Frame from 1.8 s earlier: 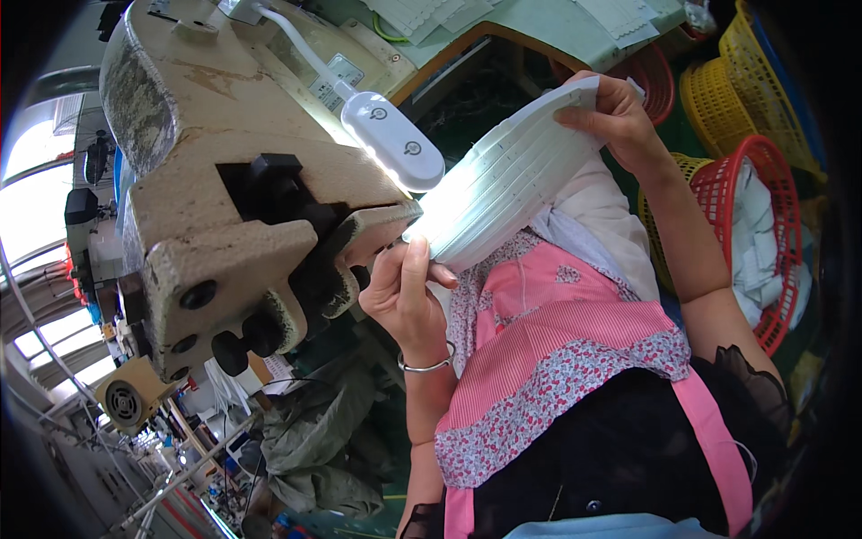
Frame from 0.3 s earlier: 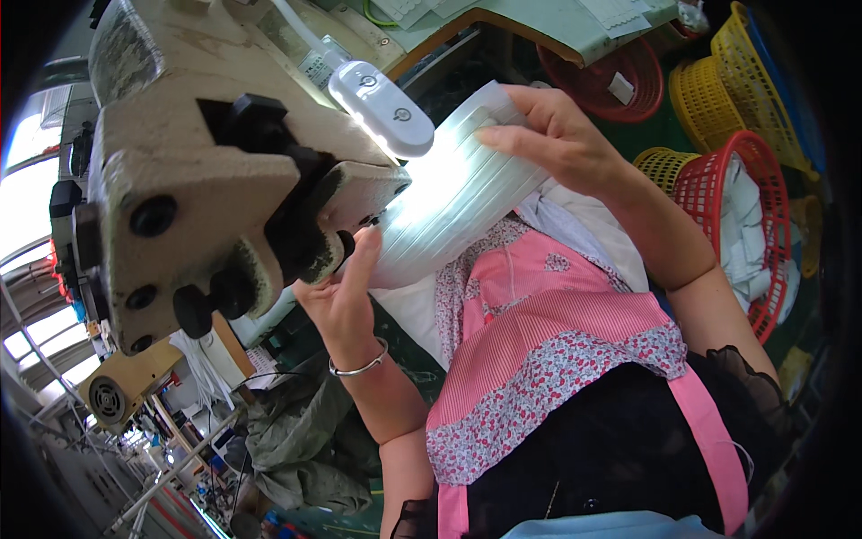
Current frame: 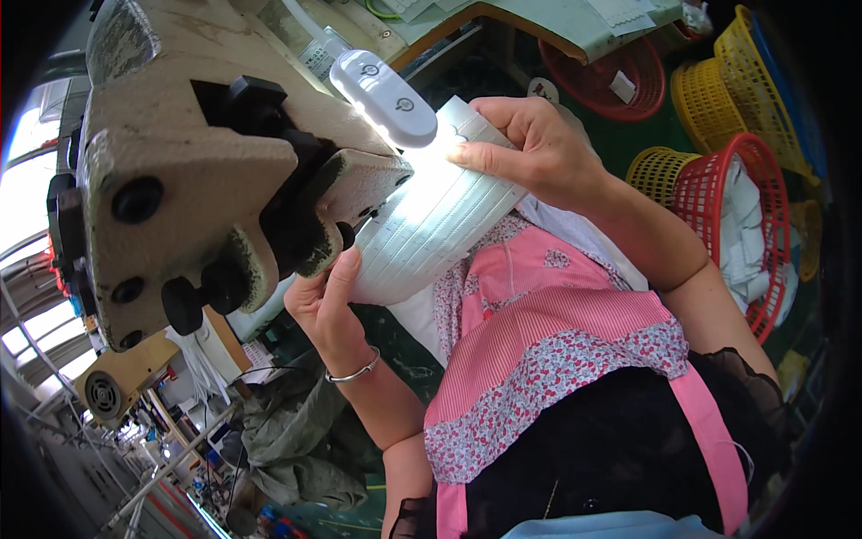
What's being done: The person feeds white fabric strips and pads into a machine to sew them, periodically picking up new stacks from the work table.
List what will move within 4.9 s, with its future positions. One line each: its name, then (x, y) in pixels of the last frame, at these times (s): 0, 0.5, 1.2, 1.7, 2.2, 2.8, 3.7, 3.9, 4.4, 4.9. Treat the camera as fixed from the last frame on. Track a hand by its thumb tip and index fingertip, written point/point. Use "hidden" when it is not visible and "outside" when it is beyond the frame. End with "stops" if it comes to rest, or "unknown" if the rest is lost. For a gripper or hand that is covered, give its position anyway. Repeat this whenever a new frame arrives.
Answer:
bunch of white fabric strips: (428, 209) (402, 256) (425, 253) (452, 206) (434, 225) (442, 227) (417, 254) (429, 250) (421, 252) (416, 257)
left hand: (349, 256)/(355, 256) (331, 293)/(339, 298) (383, 227)/(384, 218) (393, 220)/(402, 214) (369, 229)/(378, 226) (383, 220)/(389, 225) (362, 221)/(369, 229) (371, 222)/(376, 230) (367, 226)/(371, 229) (357, 230)/(362, 232)
right hand: (459, 163)/(448, 159) (411, 217)/(414, 212) (413, 216)/(434, 208) (437, 185)/(431, 173) (425, 205)/(428, 194) (419, 203)/(430, 190) (411, 220)/(422, 214) (410, 217)/(425, 206) (408, 218)/(411, 210) (403, 219)/(405, 214)

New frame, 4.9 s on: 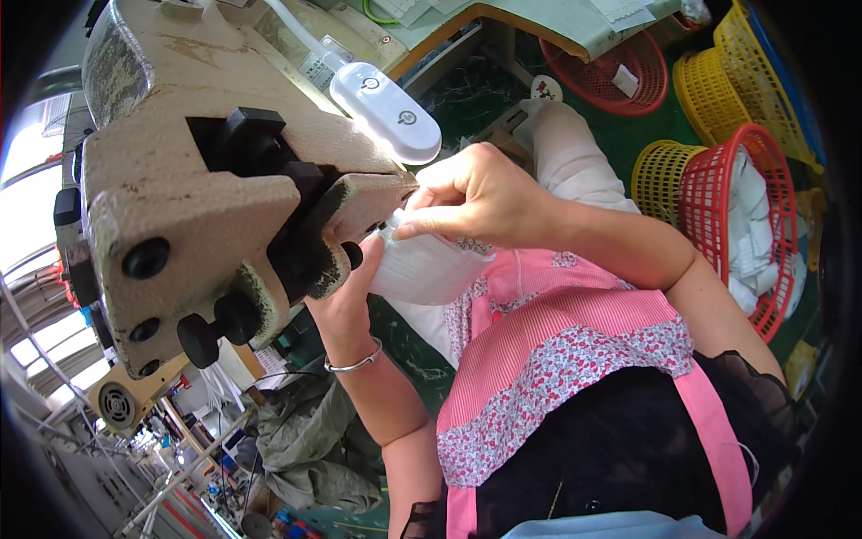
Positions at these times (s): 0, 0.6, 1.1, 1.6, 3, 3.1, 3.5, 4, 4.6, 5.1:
bunch of white fabric strips: (426, 264) (462, 232) (487, 171) (463, 185) (419, 236) (411, 249) (396, 288) (495, 202) (504, 178) (489, 183)
left hand: (366, 238)/(371, 240) (388, 233)/(400, 226) (388, 227)/(406, 237) (363, 251)/(376, 264) (353, 266)/(357, 269) (344, 277)/(350, 280) (341, 312)/(349, 319) (414, 255)/(418, 242) (405, 222)/(411, 219) (377, 241)/(383, 234)
right hand: (412, 227)/(413, 222) (495, 221)/(500, 197) (555, 105)/(546, 90) (520, 112)/(510, 90) (452, 190)/(447, 176) (437, 205)/(435, 193) (403, 246)/(407, 242) (577, 132)/(569, 126) (590, 112)/(582, 108) (563, 115)/(555, 107)

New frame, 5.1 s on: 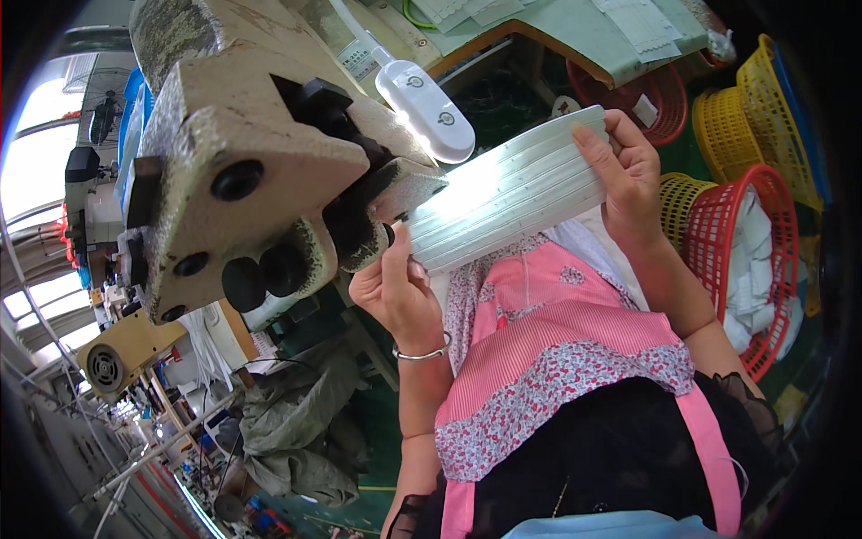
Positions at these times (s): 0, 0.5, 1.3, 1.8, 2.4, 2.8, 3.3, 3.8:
bunch of white fabric strips: (509, 191) (499, 199) (433, 238) (398, 266) (416, 269) (523, 193) (523, 190) (506, 192)
left hand: (395, 234)/(402, 228) (369, 220)/(381, 220) (308, 254)/(312, 265) (302, 261)/(307, 260) (275, 313)/(288, 300) (428, 227)/(435, 228) (419, 220)/(421, 222) (394, 230)/(400, 236)
right hand: (585, 136)/(578, 128) (571, 164)/(562, 148) (466, 222)/(463, 219) (414, 240)/(410, 239) (457, 247)/(447, 237) (602, 142)/(585, 136) (598, 156)/(585, 137) (568, 162)/(560, 141)

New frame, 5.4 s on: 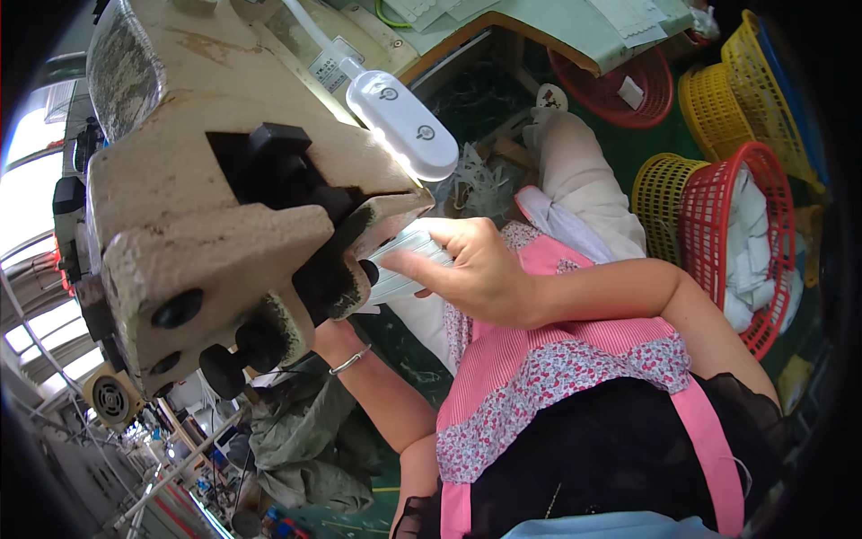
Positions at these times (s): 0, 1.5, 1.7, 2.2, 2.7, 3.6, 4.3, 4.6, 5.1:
bunch of white fabric strips: (401, 265) (509, 186) (494, 196) (477, 203) (422, 241) (510, 195) (500, 186) (479, 197) (464, 213)
left hand: (281, 285)/(293, 280) (400, 234)/(402, 244) (381, 244)/(383, 254) (352, 239)/(350, 238) (294, 275)/(298, 270) (430, 245)/(430, 243) (386, 243)/(389, 245) (361, 254)/(369, 265) (349, 250)/(332, 245)
right hand: (397, 264)/(391, 255) (581, 159)/(566, 135) (564, 166)/(549, 142) (552, 175)/(530, 151) (452, 240)/(438, 235) (605, 146)/(580, 138) (523, 187)/(510, 172) (494, 202)/(483, 188) (467, 228)/(453, 219)

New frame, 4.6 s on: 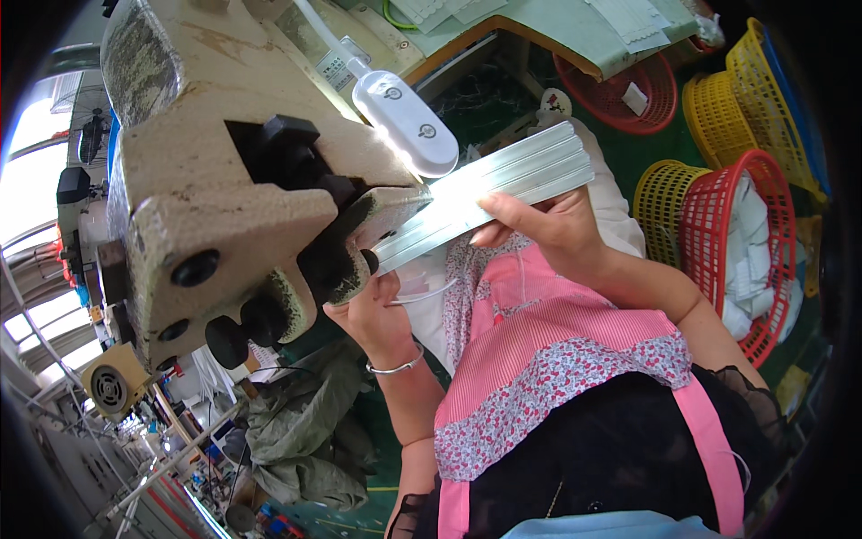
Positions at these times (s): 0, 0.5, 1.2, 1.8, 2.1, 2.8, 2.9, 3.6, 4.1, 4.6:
bunch of white fabric strips: (478, 197) (463, 212) (400, 261) (518, 179) (503, 181) (495, 176) (491, 172) (478, 192) (436, 216) (390, 258)
left hand: (362, 251)/(370, 263) (350, 248)/(334, 243) (273, 306)/(283, 291) (434, 232)/(438, 231) (414, 230)/(419, 237) (396, 232)/(402, 238) (398, 230)/(405, 236) (359, 234)/(368, 242) (310, 261)/(319, 273) (283, 299)/(294, 296)
right hand: (493, 202)/(482, 188) (466, 227)/(453, 218) (367, 299)/(359, 292) (567, 161)/(538, 162) (538, 175)/(516, 168) (507, 177)/(494, 175) (507, 168)/(495, 168) (493, 200)/(479, 197) (479, 205)/(467, 212) (392, 262)/(383, 275)

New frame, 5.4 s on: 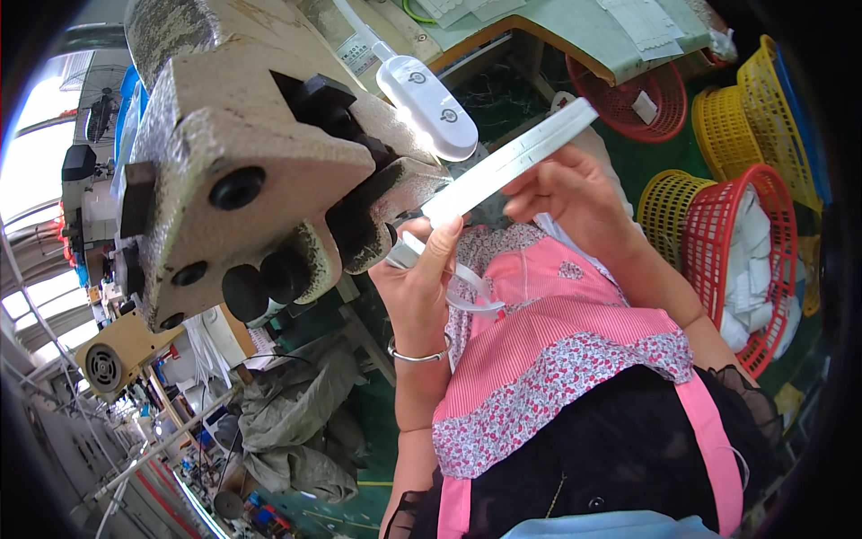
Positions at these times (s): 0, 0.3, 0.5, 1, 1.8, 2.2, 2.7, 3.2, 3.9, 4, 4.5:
bunch of white fabric strips: (505, 166) (490, 161) (497, 160) (501, 153) (479, 169) (458, 185) (353, 309) (384, 298) (481, 275) (487, 253) (543, 185)
left hand: (447, 220)/(446, 227) (442, 210)/(441, 218) (433, 214)/(436, 215) (426, 213)/(428, 210) (364, 223)/(373, 229) (315, 249)/(322, 271) (282, 269)/(285, 278) (378, 298)/(373, 302) (488, 235)/(485, 238) (463, 229)/(469, 213) (485, 266)/(474, 241)
right hand: (550, 162)/(522, 158) (502, 167)/(483, 163) (493, 174)/(478, 174) (488, 173)/(473, 172) (473, 186)/(464, 182) (526, 167)/(517, 171) (436, 212)/(432, 219) (446, 334)/(402, 274) (477, 316)/(472, 311) (484, 289)/(482, 290) (498, 194)/(486, 197)

